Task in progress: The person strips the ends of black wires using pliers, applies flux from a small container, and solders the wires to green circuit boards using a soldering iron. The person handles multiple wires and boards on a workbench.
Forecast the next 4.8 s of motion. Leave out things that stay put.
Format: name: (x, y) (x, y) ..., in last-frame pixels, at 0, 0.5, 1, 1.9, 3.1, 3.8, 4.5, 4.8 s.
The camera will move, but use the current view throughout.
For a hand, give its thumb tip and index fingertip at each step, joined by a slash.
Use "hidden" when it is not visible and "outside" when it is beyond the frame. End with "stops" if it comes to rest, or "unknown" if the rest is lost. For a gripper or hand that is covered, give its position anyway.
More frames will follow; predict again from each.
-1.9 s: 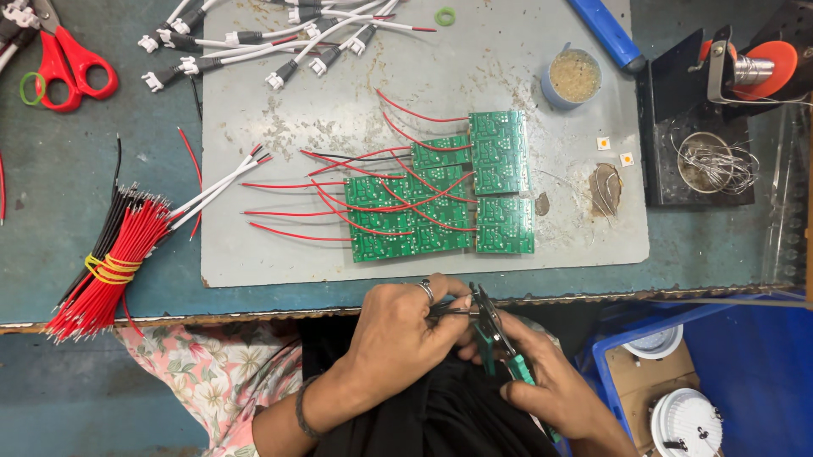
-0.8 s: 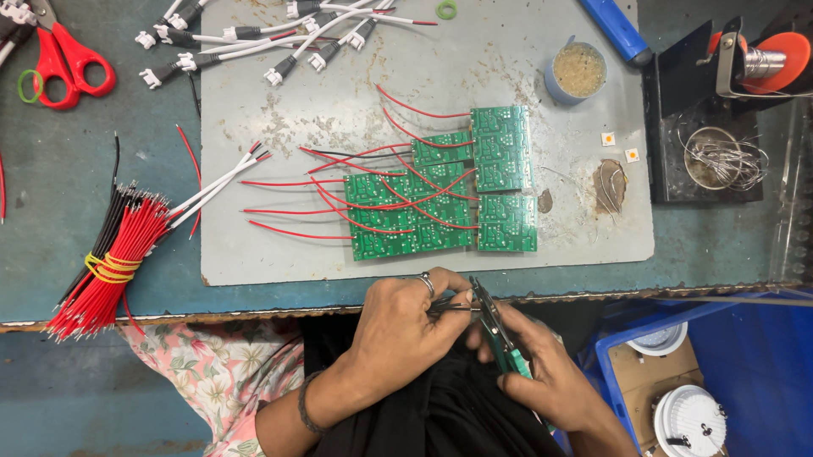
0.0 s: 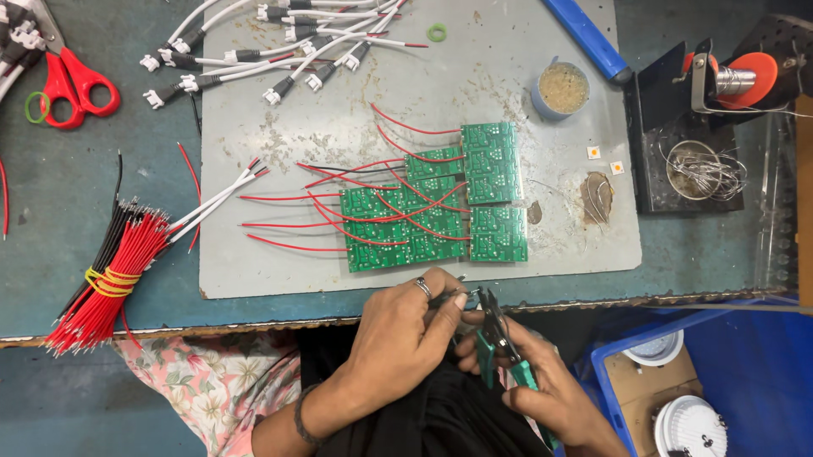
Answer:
green-handled wire stripper: (503, 347) (495, 346) (495, 345) (498, 345) (493, 346) (636, 268) outside outside
small bunch of black wires: (440, 303) (436, 310) (437, 307) (434, 307) (434, 312) (429, 299) (371, 291) (392, 295)
left hand: (457, 301)/(454, 296) (458, 304)/(459, 302) (460, 302)/(459, 298) (458, 303)/(459, 298) (459, 306)/(462, 304) (446, 302)/(443, 278) (382, 292)/(400, 289) (409, 297)/(417, 288)
right hand: (513, 400)/(469, 319) (502, 397)/(469, 310) (505, 396)/(470, 321) (507, 398)/(468, 317) (500, 393)/(468, 320) (617, 334)/(596, 216) (460, 25)/outside (478, 38)/outside

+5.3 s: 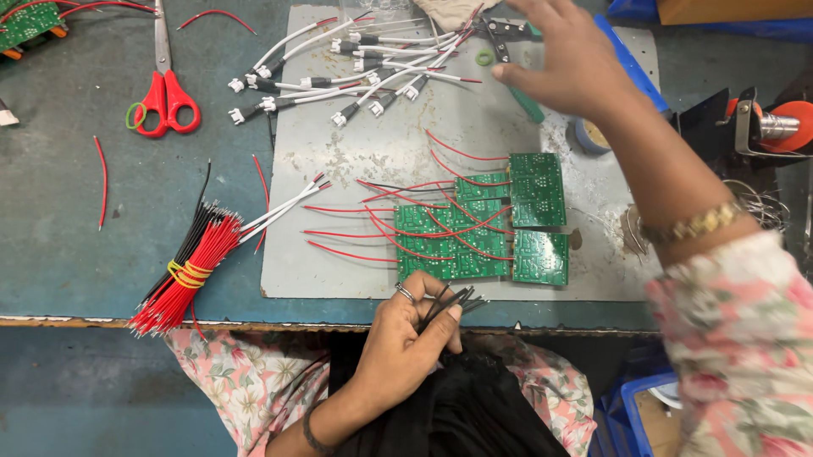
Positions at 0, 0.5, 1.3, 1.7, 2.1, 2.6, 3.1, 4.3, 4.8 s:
small bunch of black wires: (434, 312) (472, 306) (482, 306) (485, 314) (484, 317) (480, 307) (491, 306) (540, 248) (520, 230)
left hand: (455, 312)/(451, 307) (488, 310)/(484, 301) (494, 304)/(489, 307) (484, 301)/(481, 313) (475, 294)/(472, 306) (478, 297)/(479, 307) (500, 306)/(502, 326) (524, 263)/(519, 252) (519, 244)/(525, 223)
right hand: (497, 75)/outside (510, 321)/(506, 295) (503, 319)/(510, 316) (504, 329)/(509, 323) (505, 333)/(506, 329) (514, 330)/(519, 324) (506, 307)/(518, 283) (551, 257)/(563, 201) (527, 228)/(537, 196)

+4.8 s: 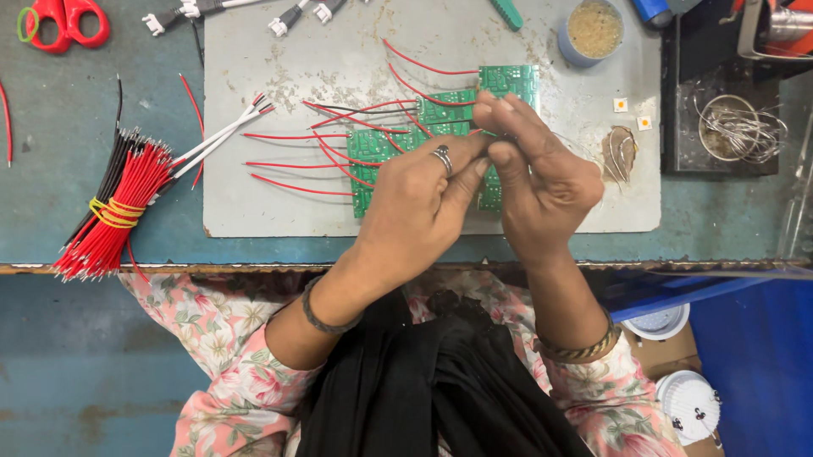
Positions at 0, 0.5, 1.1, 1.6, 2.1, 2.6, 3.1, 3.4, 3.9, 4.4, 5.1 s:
small bunch of black wires: (483, 146) (486, 140) (472, 133) (434, 157) (431, 158) (402, 161) (399, 160) (406, 162) (405, 170) (414, 167) (455, 263)
left hand: (481, 163)/(489, 139) (483, 153)/(495, 127) (480, 139)/(489, 127) (445, 161)/(462, 158) (440, 171)/(454, 189) (413, 167)/(424, 184) (409, 165)/(422, 151) (416, 169)/(426, 153) (422, 168)/(427, 199) (417, 174)/(429, 163) (459, 234)/(491, 237)
right hand: (491, 143)/(503, 102) (496, 131)/(521, 79) (490, 137)/(482, 99) (456, 161)/(448, 132) (447, 157)/(443, 141) (426, 151)/(416, 121) (426, 147)/(419, 126) (434, 146)/(424, 130) (423, 154)/(420, 93) (427, 158)/(425, 118) (502, 230)/(498, 210)

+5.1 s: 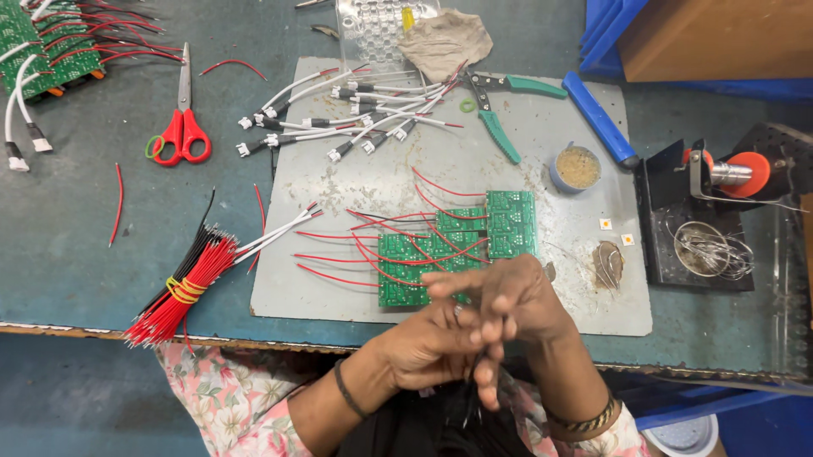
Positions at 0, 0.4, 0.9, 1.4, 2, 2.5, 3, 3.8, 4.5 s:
small bunch of black wires: (473, 355) (473, 306) (441, 280) (431, 280) (437, 272) (436, 267) (437, 276) (435, 282) (431, 284)
left hand: (476, 332)/(503, 335) (468, 313)/(486, 325) (451, 286)/(460, 274) (445, 279)/(452, 271) (449, 277)/(456, 273) (443, 274)/(455, 272) (448, 281)/(457, 278) (441, 280)/(456, 277) (441, 277)/(452, 276)
right hand: (510, 327)/(504, 310) (489, 296)/(476, 267) (457, 270)/(454, 235) (452, 268)/(450, 247) (443, 280)/(434, 251) (450, 266)/(438, 253) (451, 267)/(437, 260) (455, 273)/(448, 266) (453, 271)/(445, 263)

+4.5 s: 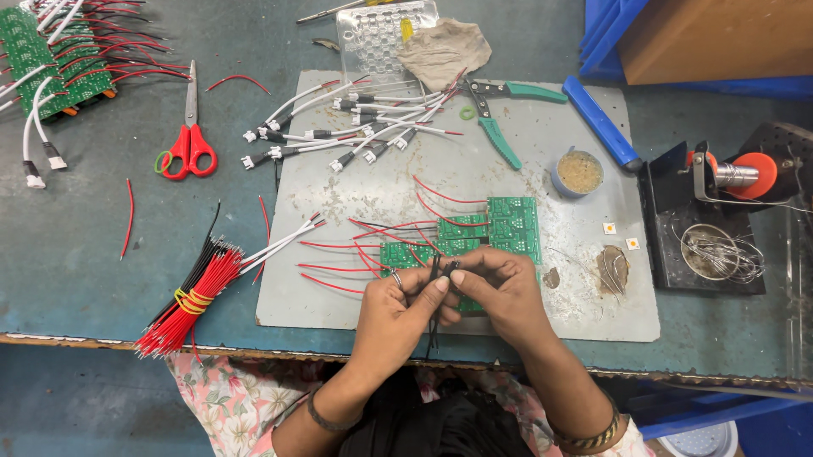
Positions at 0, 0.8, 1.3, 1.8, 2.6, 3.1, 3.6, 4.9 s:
small bunch of black wires: (436, 289) (438, 286) (441, 294) (445, 281) (456, 283) (539, 236) (494, 392) (456, 311)
left hand: (445, 282)/(457, 281) (444, 288)/(454, 291) (451, 293)/(455, 302) (447, 291)/(444, 274) (457, 299)/(460, 282) (453, 356)/(448, 355) (457, 342)/(483, 376) (466, 315)/(473, 314)
right hand: (457, 276)/(450, 268) (458, 281)/(437, 268) (453, 287)/(438, 276) (454, 281)/(448, 267) (461, 271)/(458, 261) (545, 213)/(531, 204) (519, 380)/(511, 387) (473, 300)/(473, 272)

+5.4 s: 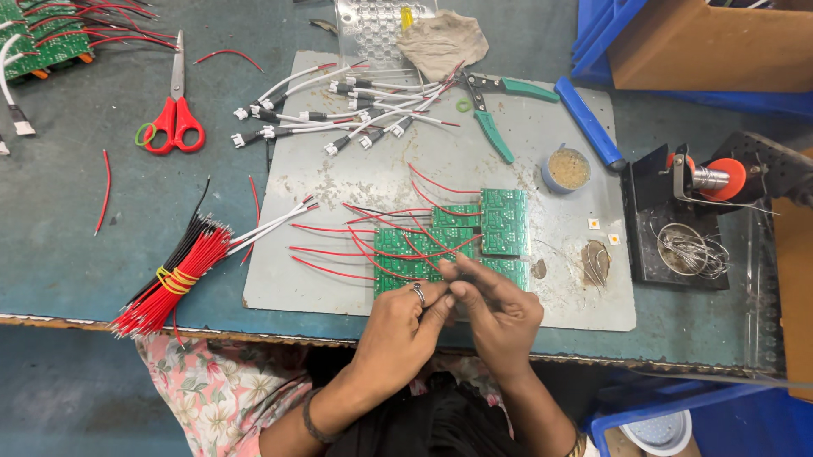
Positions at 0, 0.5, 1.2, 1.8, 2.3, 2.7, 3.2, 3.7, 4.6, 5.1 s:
small bunch of black wires: (445, 292) (444, 290) (448, 288) (442, 290) (439, 310) (438, 318) (455, 342) stops
small blue flux container: (565, 170) (565, 170) (565, 170) (565, 170) (565, 169) (573, 208) (499, 304) (495, 318) stops
left hand: (450, 299)/(456, 291) (451, 295)/(453, 289) (450, 301)/(454, 289) (442, 293)/(446, 300) (443, 311)/(441, 325) (442, 319)/(441, 330) (452, 347)/(442, 362) (458, 348)/(448, 375) (452, 331)/(436, 364) (454, 334)/(438, 366)
right hand: (458, 284)/(461, 257) (456, 277)/(456, 264) (456, 287)/(458, 257) (494, 256)/(526, 201) (540, 194)/(613, 114) (545, 232)/(645, 161) (475, 332)/(557, 286) (469, 334)/(557, 325) (466, 334)/(553, 333) (464, 334)/(550, 332)

